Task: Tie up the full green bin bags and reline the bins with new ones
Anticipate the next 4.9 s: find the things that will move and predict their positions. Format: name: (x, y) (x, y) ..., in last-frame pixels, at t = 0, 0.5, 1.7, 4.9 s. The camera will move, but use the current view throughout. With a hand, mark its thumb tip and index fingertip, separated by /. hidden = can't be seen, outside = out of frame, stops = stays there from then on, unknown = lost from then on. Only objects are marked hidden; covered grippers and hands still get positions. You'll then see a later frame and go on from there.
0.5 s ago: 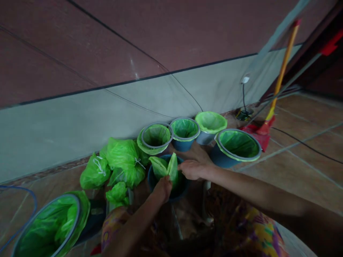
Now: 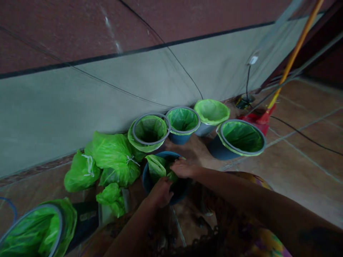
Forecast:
empty green bin bag: (161, 171) (166, 177) (168, 175) (174, 187)
left hand: (173, 194)/(174, 185) (156, 177)/(157, 176) (141, 187)/(139, 180) (151, 168)/(153, 170)

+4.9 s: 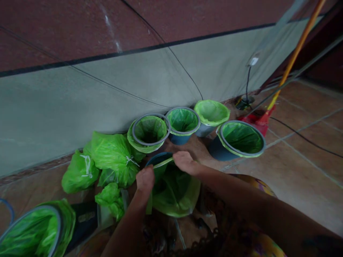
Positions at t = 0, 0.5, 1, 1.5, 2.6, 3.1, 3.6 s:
left hand: (151, 170)/(152, 171) (152, 168)/(153, 166) (155, 168)/(156, 167) (157, 166)/(157, 168) (157, 166)/(158, 167) (142, 170)/(144, 166) (149, 164)/(151, 168)
right hand: (175, 159)/(174, 162) (173, 166)/(170, 157) unknown

